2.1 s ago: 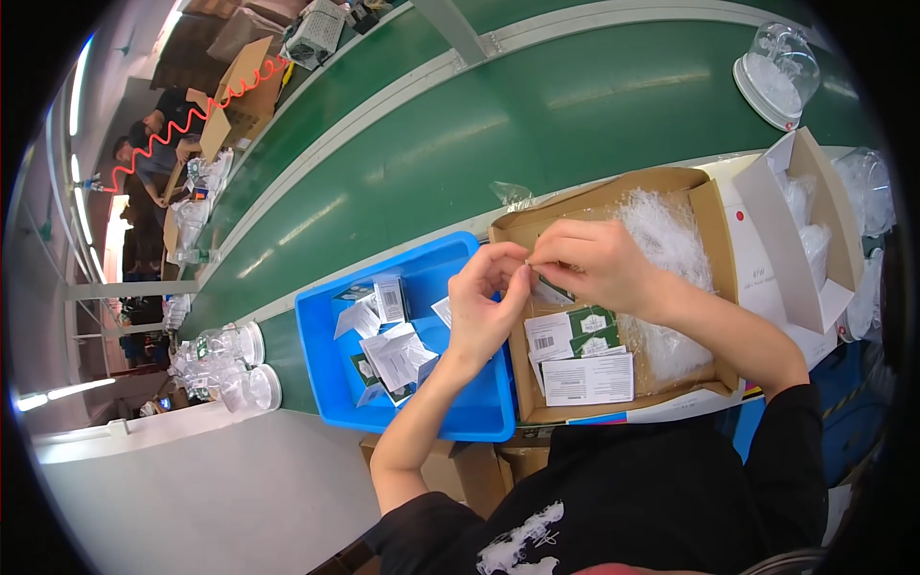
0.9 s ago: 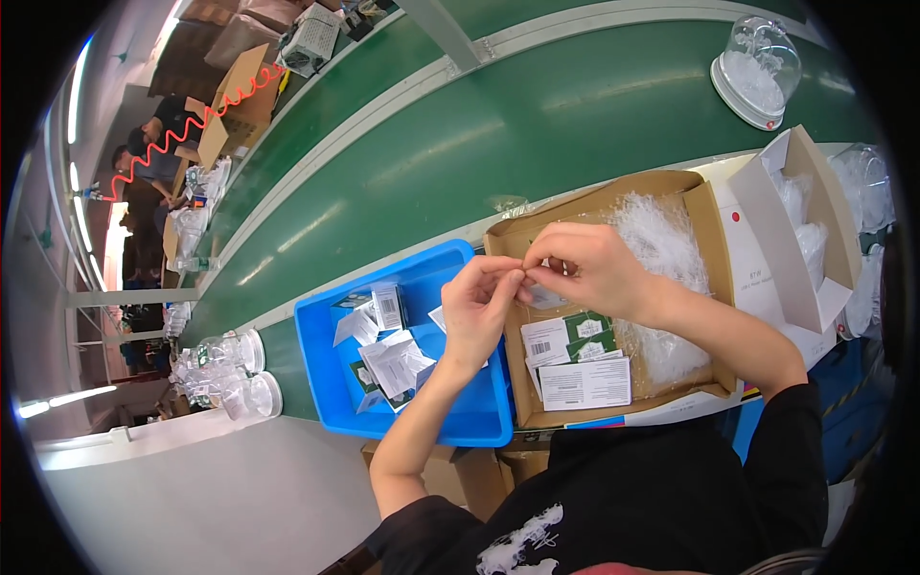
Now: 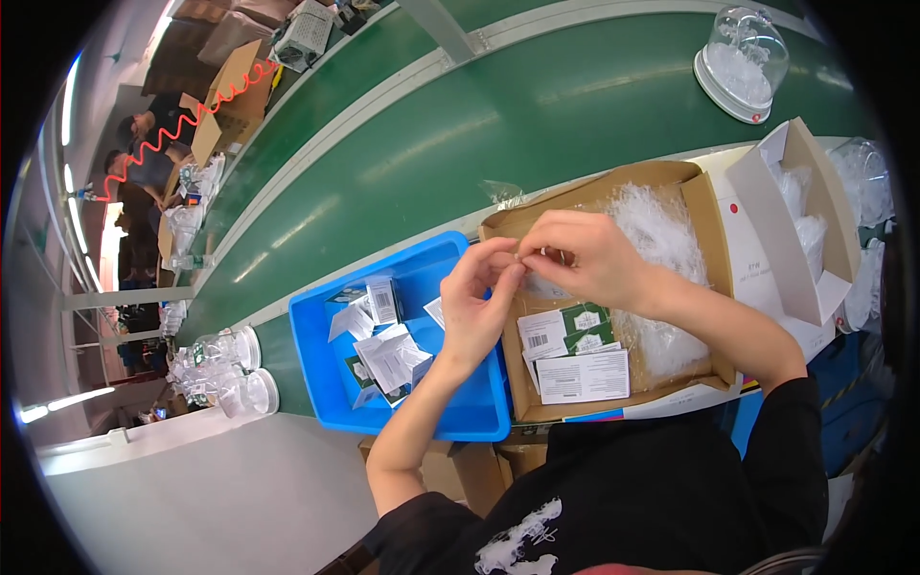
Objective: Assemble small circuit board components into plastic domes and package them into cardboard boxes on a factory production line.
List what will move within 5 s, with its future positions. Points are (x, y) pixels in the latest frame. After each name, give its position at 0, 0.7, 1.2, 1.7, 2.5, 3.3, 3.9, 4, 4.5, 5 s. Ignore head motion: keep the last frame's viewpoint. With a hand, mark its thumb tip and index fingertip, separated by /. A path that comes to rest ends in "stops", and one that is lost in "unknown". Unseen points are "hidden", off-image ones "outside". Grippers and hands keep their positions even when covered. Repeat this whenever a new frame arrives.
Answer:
green and white folded hang tag: (543, 282) (539, 284) (540, 288) (552, 270) (559, 273) (547, 306) (544, 288) (541, 281) (518, 294) (518, 301)
left hand: (518, 267)/(512, 241) (519, 270)/(511, 241) (520, 270)/(505, 235) (523, 272)/(511, 239) (520, 273)/(521, 264) (530, 280)/(531, 275) (535, 283)/(523, 250) (536, 281)/(519, 242) (525, 276)/(520, 248) (524, 272)/(504, 258)
right hand: (534, 261)/(531, 255) (540, 266)/(537, 260) (539, 269)/(547, 266) (539, 270)/(548, 262) (539, 268)/(542, 261) (544, 281)/(548, 271) (546, 268)/(556, 255) (548, 263)/(557, 251) (544, 266)/(549, 256) (544, 256)/(552, 248)

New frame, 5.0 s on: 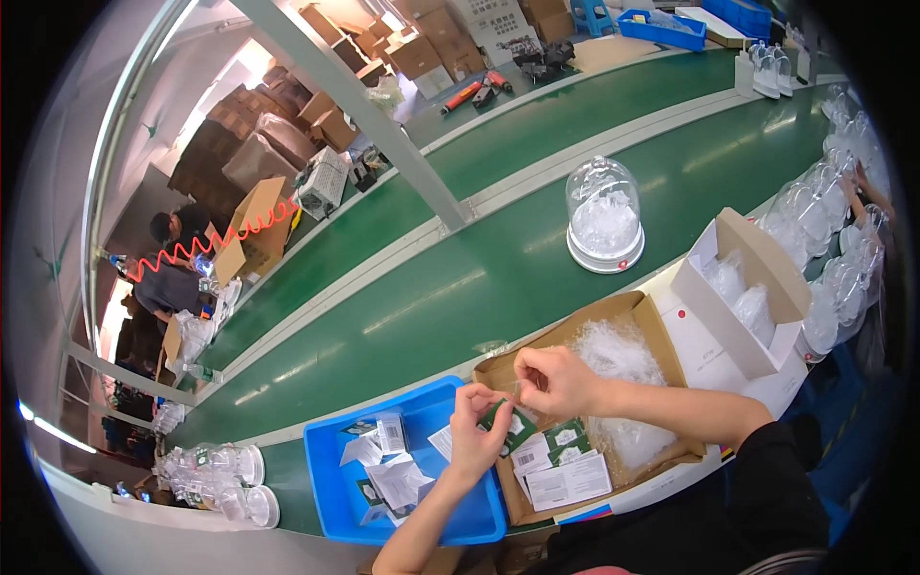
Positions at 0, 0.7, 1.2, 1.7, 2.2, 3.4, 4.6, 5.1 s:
clear plastic dome with white base: (604, 216) (604, 216) (604, 216) (604, 216) (604, 216) (604, 216) (515, 215) (472, 137)
green and white folded hang tag: (506, 425) (498, 420) (535, 240) (546, 221) (538, 232) (511, 238) (480, 185) (456, 127)
left hand: (509, 403)/(492, 393) (479, 381)/(487, 379) (541, 205)/(537, 199) (549, 184)/(545, 177) (540, 194)/(541, 176) (511, 200)/(512, 189) (495, 147)/(490, 143) (454, 107)/(449, 99)
right hand: (523, 388)/(529, 381) (502, 364)/(511, 356) (549, 195)/(560, 198) (554, 178)/(562, 182) (552, 194)/(565, 200) (520, 197)/(523, 200) (637, 437)/(638, 429) (644, 473)/(643, 464)

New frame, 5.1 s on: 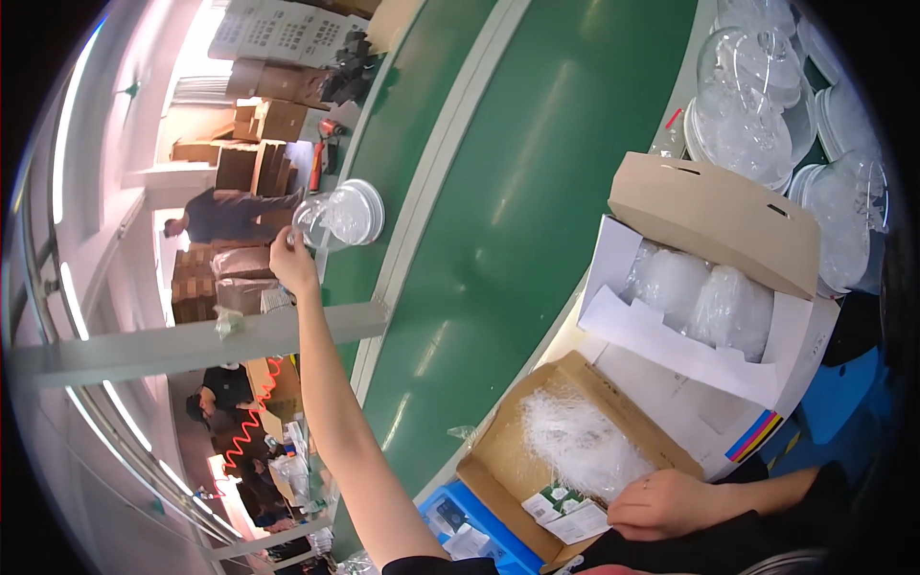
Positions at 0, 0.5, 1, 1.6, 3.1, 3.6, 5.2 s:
clear plastic dome with white base: (341, 216) (341, 228) (307, 451) stops
green and white folded hang tag: (309, 247) hidden hidden hidden hidden hidden (288, 465)
green and white folded hang tag: hidden hidden hidden hidden (463, 474) (452, 480) (488, 474)
left hand: (292, 235)/(284, 230) (329, 233)/(295, 223) (534, 471)/(523, 449) (580, 497)/(568, 486) (461, 470)/(448, 459) (434, 479)/(440, 471) (487, 475)/(487, 470)
right hand: (621, 524)/(616, 518) (612, 517)/(610, 512) (618, 488)/(606, 486) (561, 454)/(544, 439) (465, 470)/(460, 470) (467, 475)/(467, 473) (452, 453)/(453, 455)

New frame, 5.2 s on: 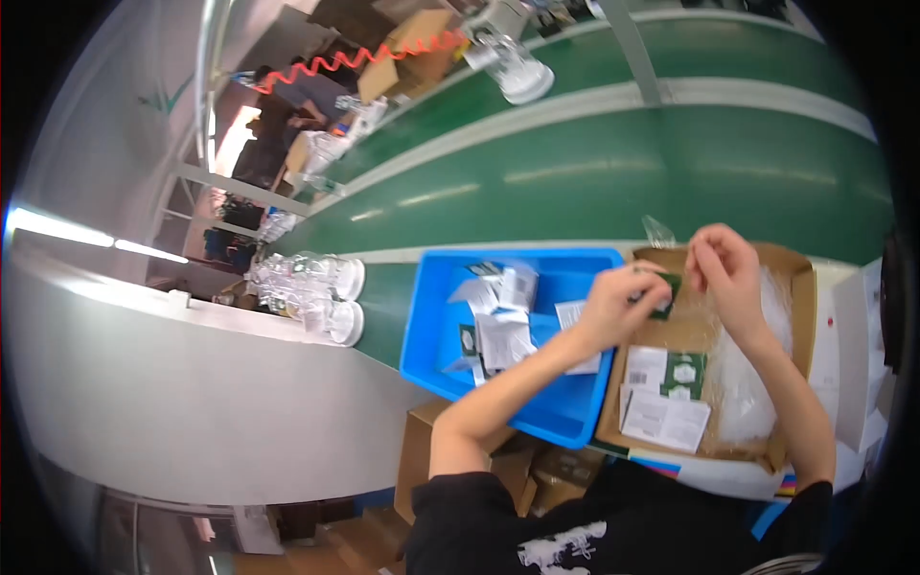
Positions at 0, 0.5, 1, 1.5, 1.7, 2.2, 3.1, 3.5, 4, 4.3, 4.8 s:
green and white folded hang tag: (658, 293) (646, 288) (649, 285) (633, 280) (635, 280) (626, 286) hidden hidden hidden hidden hidden
left hand: (660, 293)/(661, 289) (656, 286)/(657, 282) (649, 280)/(653, 256) (634, 276)/(631, 238) (631, 276)/(629, 237) (627, 279)/(626, 250) (624, 272)/(614, 239) (586, 258)/(599, 243) (584, 267)/(594, 247) (588, 278)/(596, 263) (593, 279)/(597, 261)
right hand: (689, 236)/(684, 238) (668, 271)/(664, 271) (676, 268)/(672, 261) (668, 262)/(665, 254) (666, 264)/(664, 256) (646, 277)/(647, 274) (630, 272)/(637, 270) (639, 275)/(639, 269) (615, 291)/(600, 268) (619, 296)/(605, 269) (619, 293)/(607, 275)

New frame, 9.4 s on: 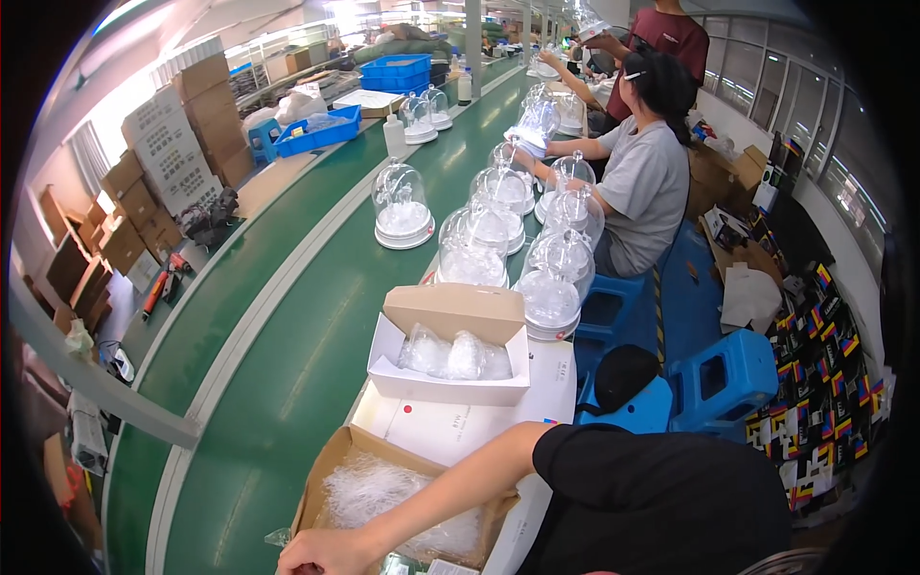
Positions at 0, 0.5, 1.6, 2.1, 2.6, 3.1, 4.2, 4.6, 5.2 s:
green and white folded hang tag: hidden hidden hidden (322, 574) outside outside (304, 431) (327, 269) (325, 247)
left hand: outside outside outside/(280, 569) outside/(281, 570) outside/(285, 569) outside/(297, 569) (277, 388)/(281, 385) (324, 232)/(323, 232) (325, 222)/(322, 218)
right hand: outside outside outside/(292, 574) (291, 568)/(295, 564) (295, 570)/(295, 565) (296, 565)/(295, 560) (285, 371)/(288, 367) (325, 225)/(326, 225) (333, 215)/(335, 219)

